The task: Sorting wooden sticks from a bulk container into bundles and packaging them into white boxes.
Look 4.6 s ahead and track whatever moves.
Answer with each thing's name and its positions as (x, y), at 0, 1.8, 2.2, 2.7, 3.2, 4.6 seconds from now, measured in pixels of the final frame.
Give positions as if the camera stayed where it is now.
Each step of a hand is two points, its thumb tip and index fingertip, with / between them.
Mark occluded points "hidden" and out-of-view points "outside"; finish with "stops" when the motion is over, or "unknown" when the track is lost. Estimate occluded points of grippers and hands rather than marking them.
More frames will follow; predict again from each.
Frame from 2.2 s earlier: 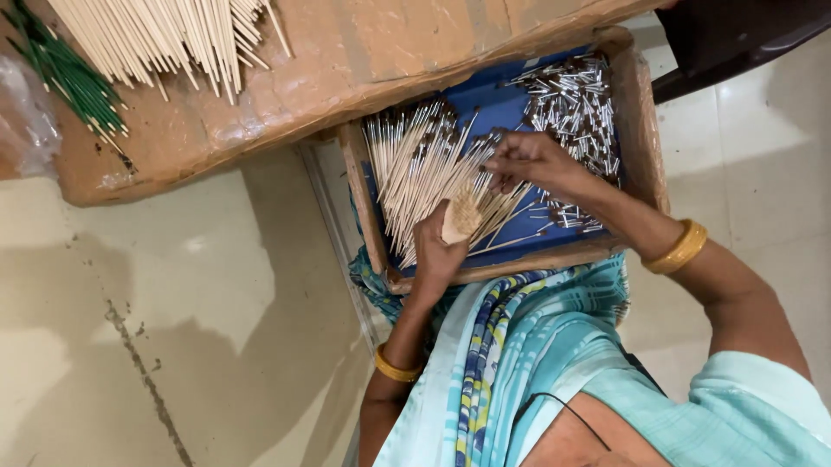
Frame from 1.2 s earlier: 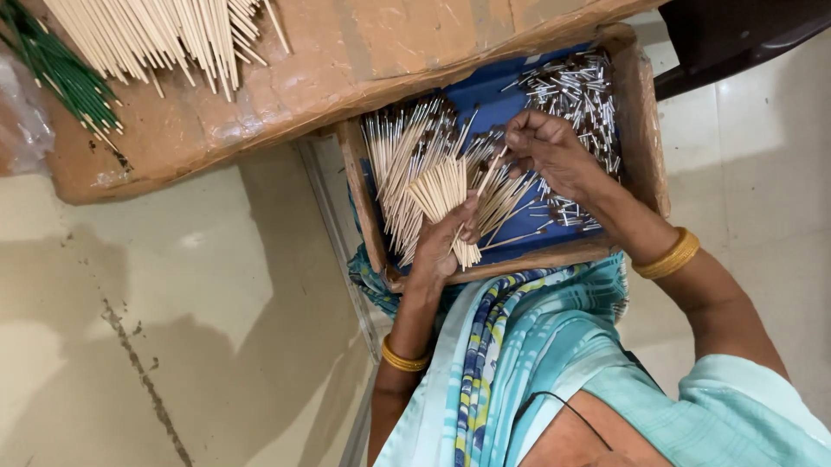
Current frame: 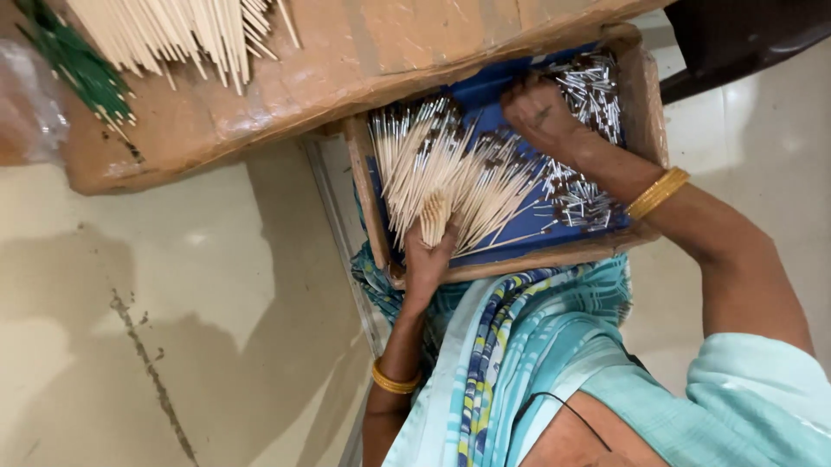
bundle of wooden sticks: (434, 221) (432, 211) (441, 233) (438, 241) (456, 231) (434, 228)
left hand: (454, 226)/(451, 214) (467, 228)/(457, 210) (470, 232)/(459, 220) (467, 239)/(458, 231) (485, 231)/(468, 209) (458, 228)/(454, 223)
right hand: (520, 114)/(525, 108) (511, 222)/(491, 217) (581, 218)/(558, 207) (596, 229)/(584, 220) (574, 245)/(560, 236) (442, 211)/(437, 201)

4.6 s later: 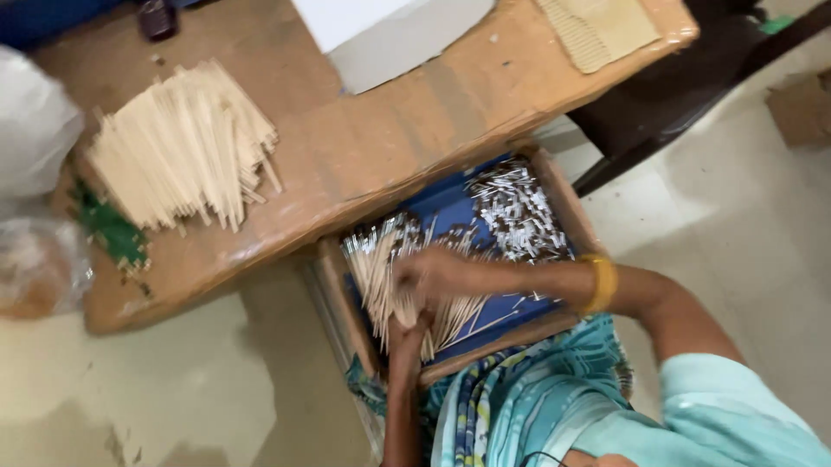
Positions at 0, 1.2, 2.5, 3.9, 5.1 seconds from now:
bundle of wooden sticks: (408, 311) (399, 306) (421, 321) (402, 315) (437, 311)
left hand: (429, 307)/(425, 303) (419, 311)/(417, 305) (443, 310)/(449, 303) (423, 315)/(423, 312) (450, 307)/(444, 296)
right hand: (407, 295)/(402, 287) (476, 210)/(465, 205) (464, 245)/(466, 248) (462, 215)/(461, 209) (456, 253)/(457, 256)

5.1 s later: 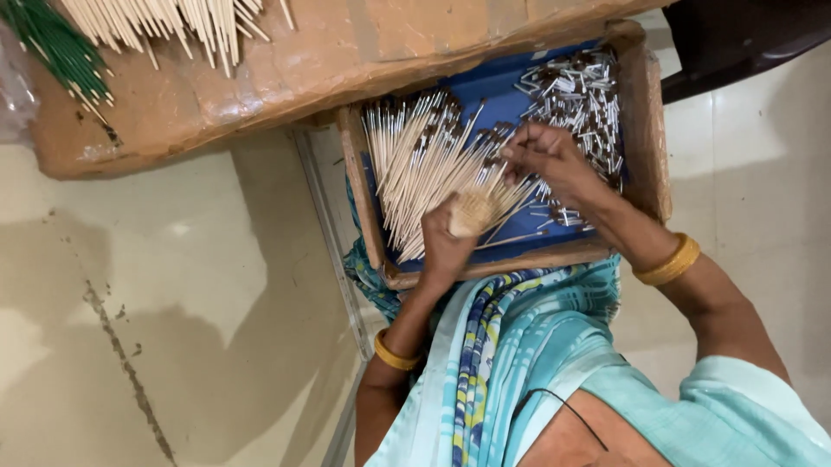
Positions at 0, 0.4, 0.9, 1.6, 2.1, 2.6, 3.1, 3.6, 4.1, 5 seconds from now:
bundle of wooden sticks: (470, 214) (425, 212) (443, 207) (463, 227) (431, 209) (455, 212) (423, 210) stops
left hand: (486, 213)/(482, 200) (448, 216)/(447, 219) (467, 206)/(472, 195) (461, 229)/(464, 209) (456, 217)/(451, 210) (481, 211)/(485, 201) (448, 210)/(451, 200) (441, 205)/(443, 195) stops
right hand: (510, 153)/(510, 158) (513, 105)/(524, 110) (514, 136)/(513, 139) (519, 162)/(515, 164) (530, 107)/(537, 102) (518, 150)/(515, 154) (573, 188)/(568, 212) (695, 445)/(680, 449) (711, 464)/outside (651, 444)/(637, 448)

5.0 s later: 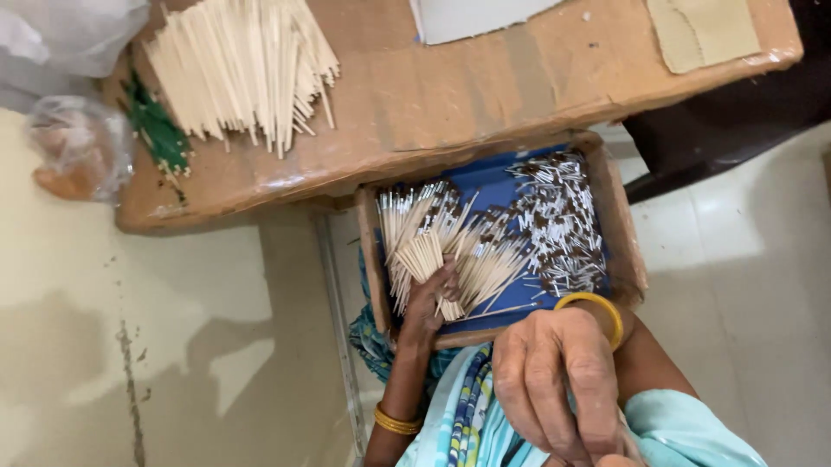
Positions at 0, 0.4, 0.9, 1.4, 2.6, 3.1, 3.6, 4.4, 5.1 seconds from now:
bundle of wooden sticks: (428, 270) (428, 270) (419, 274) (423, 283) (451, 293) (476, 283) (467, 290) (438, 280) (418, 293)
left hand: (449, 266)/(452, 258) (447, 269)/(451, 258) (437, 270)/(441, 258) (444, 279)/(449, 264) (464, 288)/(475, 279) (491, 288)/(489, 275) (486, 286)/(492, 275) (438, 296)/(433, 273) (454, 291)/(454, 281)
right hand: (622, 447)/(614, 454) outside (482, 345)/(490, 345) (482, 229)/(480, 227) (510, 218)/(508, 224) (509, 227)/(505, 232) (516, 241)/(519, 240) (486, 263)/(478, 245) (502, 255)/(504, 249)

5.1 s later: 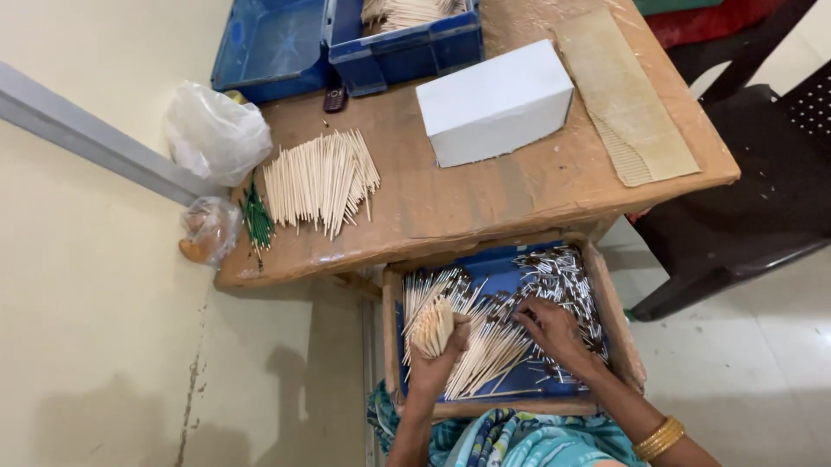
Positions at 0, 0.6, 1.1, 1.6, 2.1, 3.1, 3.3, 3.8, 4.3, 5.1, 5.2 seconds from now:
bundle of wooden sticks: (434, 330) (511, 427) (490, 419) (369, 343) (377, 334) (431, 320) (426, 318) (419, 318) (456, 320) (484, 334) (478, 340)
blue tray with brown taped rim: (504, 324) (504, 324) (504, 324) (492, 323) (478, 307) (497, 294) stops
left hand: (465, 331)/(465, 323) outside outside (375, 348)/(367, 339) (391, 345)/(381, 327) (446, 320)/(449, 320) (443, 317)/(446, 318) (440, 314)/(440, 313) (472, 317)/(474, 315) (484, 340)/(482, 327) (473, 342)/(469, 327)
right hand: (517, 316)/(520, 312) (517, 314)/(519, 308) (521, 308)/(523, 300) (583, 289)/(600, 273) (564, 282)/(572, 260) (525, 243)/(518, 240) (520, 247)/(511, 242) (514, 249)/(514, 241) (516, 267)/(519, 266) (504, 300)/(506, 306) (504, 297)/(503, 303)

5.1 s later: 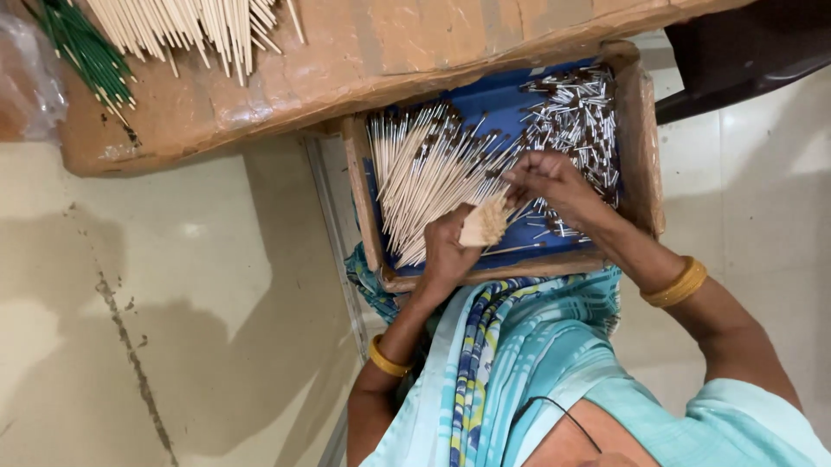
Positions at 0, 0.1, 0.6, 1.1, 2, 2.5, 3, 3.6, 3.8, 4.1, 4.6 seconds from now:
bundle of wooden sticks: (484, 222) (475, 228) (442, 215) (460, 216) (434, 218) (466, 214) (462, 215) (433, 217) (434, 215) (456, 212) (479, 225)
left hand: (485, 229)/(483, 213) (470, 230)/(466, 213) (461, 214)/(464, 209) (486, 217)/(488, 208) (456, 220)/(459, 213) (487, 218)/(491, 210) (487, 221)/(488, 218) (456, 219)/(458, 215) (459, 218)/(461, 210) (477, 211)/(483, 201) (479, 222)/(475, 212)
right hand: (513, 177)/(513, 185) (512, 173)/(509, 179) (538, 117)/(543, 114) (526, 166)/(524, 169) (547, 107)/(547, 97) (525, 153)/(524, 155) (516, 178)/(517, 179) (552, 118)/(559, 114) (543, 124)/(549, 117) (525, 150)/(524, 153) (513, 165)/(513, 173)

